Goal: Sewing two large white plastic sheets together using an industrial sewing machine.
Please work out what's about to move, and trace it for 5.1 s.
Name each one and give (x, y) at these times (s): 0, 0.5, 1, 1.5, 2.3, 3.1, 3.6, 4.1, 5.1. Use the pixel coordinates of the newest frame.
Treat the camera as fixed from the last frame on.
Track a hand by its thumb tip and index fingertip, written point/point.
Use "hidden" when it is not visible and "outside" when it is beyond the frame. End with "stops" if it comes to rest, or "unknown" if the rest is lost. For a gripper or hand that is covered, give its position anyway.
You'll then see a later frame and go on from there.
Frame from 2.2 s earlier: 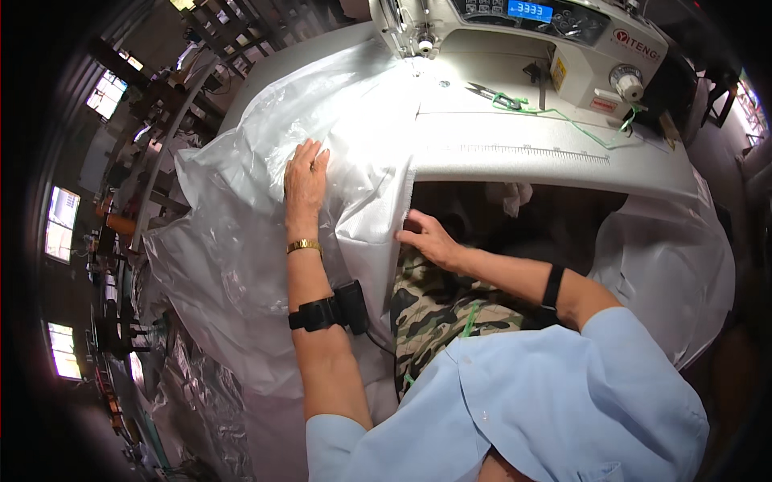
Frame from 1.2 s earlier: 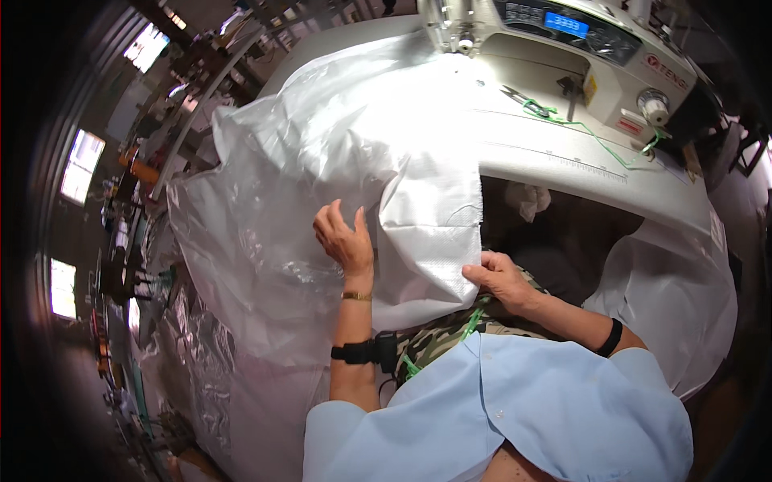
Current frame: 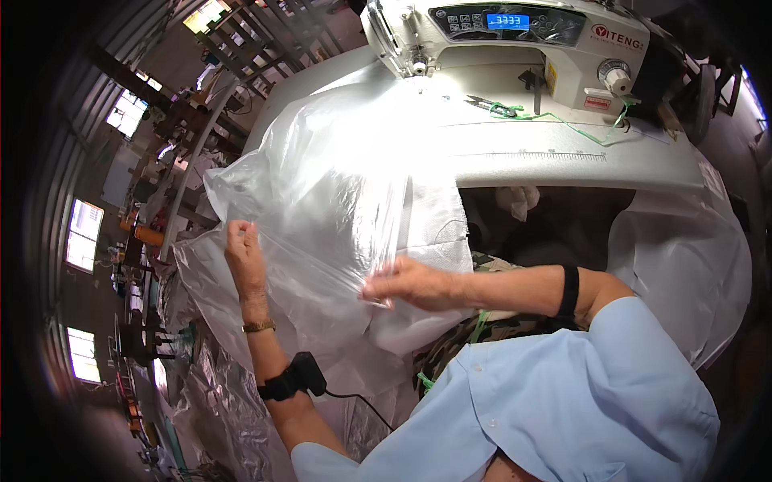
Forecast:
white woven plastic sheet: (422, 205) (422, 205) (421, 209) (417, 207) (407, 201) (396, 198) (404, 197) (412, 191) (387, 146)
translucent plastic sheet: (308, 217) (335, 245) (324, 234) (326, 237) (328, 239) (314, 253) (319, 248) (326, 230) (312, 173)
left hand: (253, 226)/(252, 230) (289, 236)/(283, 236) (402, 227)/(396, 223) (443, 262)/(434, 262) (452, 269)/(448, 268) (443, 284)/(439, 251) (443, 294)/(438, 253) (459, 282)/(453, 257) (420, 180)/(418, 176)
right hand: (364, 284)/(363, 294) (431, 363)/(446, 367) (448, 299)/(452, 288) (464, 279)/(469, 272) (450, 315)/(459, 315) (440, 159)/(420, 152) (431, 143)/(422, 142) (427, 138)/(416, 129) (416, 151)/(405, 118)

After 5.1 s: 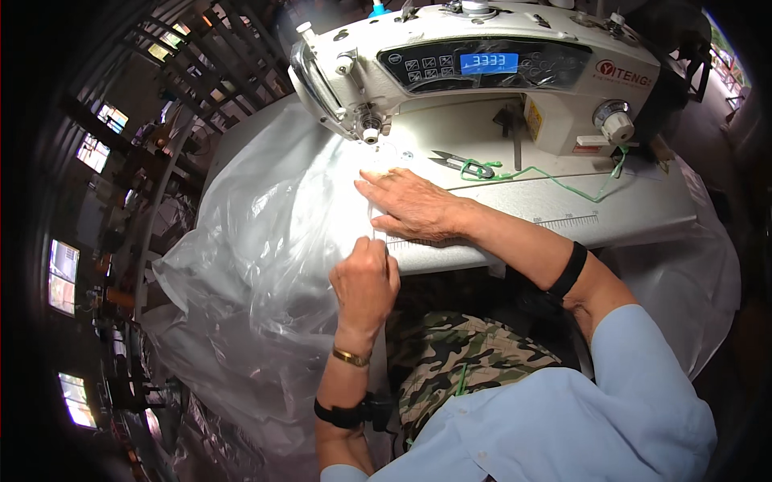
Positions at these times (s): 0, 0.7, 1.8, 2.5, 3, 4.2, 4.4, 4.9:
white woven plastic sheet: (344, 217) (350, 249) (394, 301) (417, 289) (417, 289) (417, 289) (417, 289) (395, 282)
translucent plastic sheet: (265, 259) (256, 276) (249, 283) (251, 295) (262, 306) (303, 328) (301, 326) (290, 334)
left hand: (385, 258)/(382, 255) (337, 220)/(323, 199) (299, 245)/(282, 229) (256, 324)/(257, 323) (219, 340)/(223, 343) (444, 355)/(418, 339) (428, 349)/(414, 337) (434, 351)/(433, 353)
right hand: (378, 223)/(361, 182) (394, 180)/(370, 161) (468, 340)/(479, 337) (337, 258)/(343, 249) (328, 365)/(323, 361) (432, 412)/(442, 403) (452, 366)/(463, 353) (444, 370)/(450, 376)

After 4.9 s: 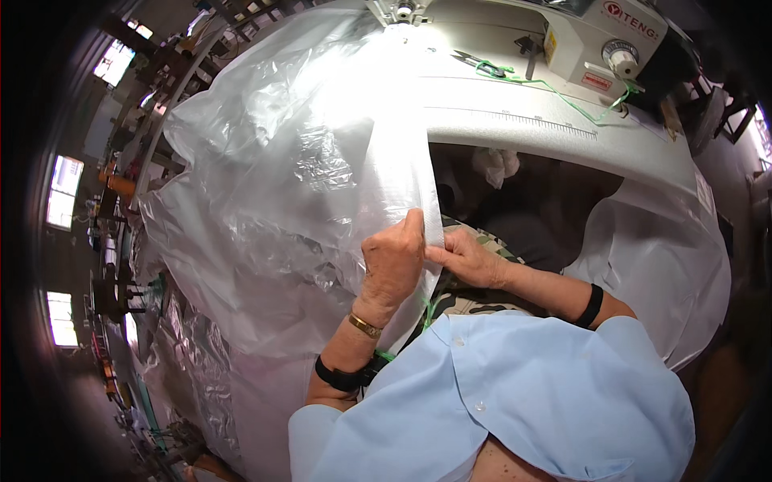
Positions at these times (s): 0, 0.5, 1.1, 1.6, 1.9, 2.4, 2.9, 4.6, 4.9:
white woven plastic sheet: (396, 163) (392, 160) (384, 158) (389, 166) (386, 167) (381, 174) (387, 159) (406, 139) (404, 141)
translucent plastic sheet: (283, 181) (284, 190) (276, 195) (274, 203) (272, 205) (268, 207) (275, 181) (280, 121) (278, 149)
left hand: (418, 226)/(417, 227) (426, 227)/(417, 229) (402, 233)/(391, 194) (416, 246)/(422, 202) (413, 245)/(416, 201) (408, 244)/(405, 203) (410, 238)/(413, 209) (401, 169)/(406, 153) (395, 237)/(391, 226)
right hand: (425, 252)/(429, 266) (423, 276)/(425, 268) (429, 237)/(441, 232) (421, 109)/(394, 109) (418, 114)/(403, 116) (413, 119)/(405, 116) (405, 105)/(401, 93) (412, 76)/(408, 64) (428, 154)/(424, 166)

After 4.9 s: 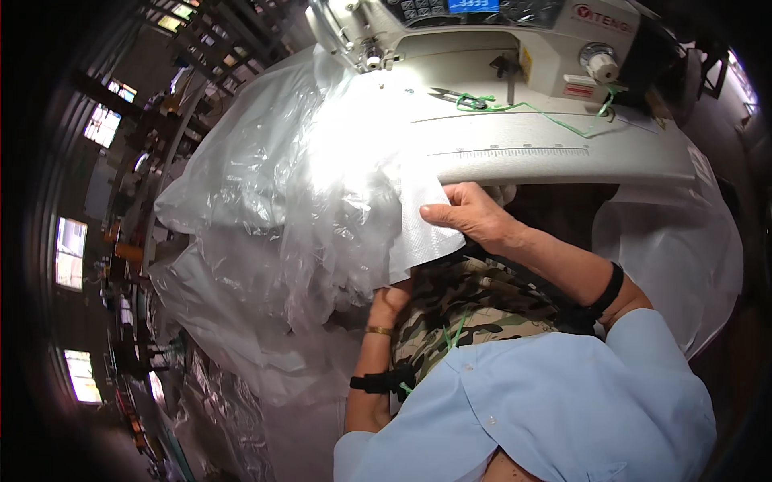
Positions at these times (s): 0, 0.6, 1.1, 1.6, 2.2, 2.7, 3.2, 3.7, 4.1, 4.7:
white woven plastic sheet: (398, 193) (353, 191) (363, 194) (388, 206) (388, 206) (388, 206) (388, 206) (388, 206) (390, 195) (375, 199)
translucent plastic sheet: (277, 211) (264, 206) (262, 223) (277, 222) (292, 227) (293, 235) (288, 232) (289, 221) (291, 218) (289, 226)
left hand: (406, 280)/(401, 269) (317, 283)/(315, 271) (368, 231)/(360, 223) (388, 260)/(384, 254) (387, 282)/(389, 265) (394, 279)/(394, 263) (371, 276)/(370, 269) (409, 271)/(412, 262) (417, 264)/(417, 252) (420, 275)/(422, 260)
right hand: (423, 205)/(421, 215) (404, 253)/(414, 256) (428, 255)/(429, 253) (405, 238)/(402, 230) (412, 266)/(409, 269) (410, 285)/(405, 283) (404, 264)/(398, 257) (432, 225)/(429, 214) (435, 243)/(436, 243) (427, 255)/(421, 271)

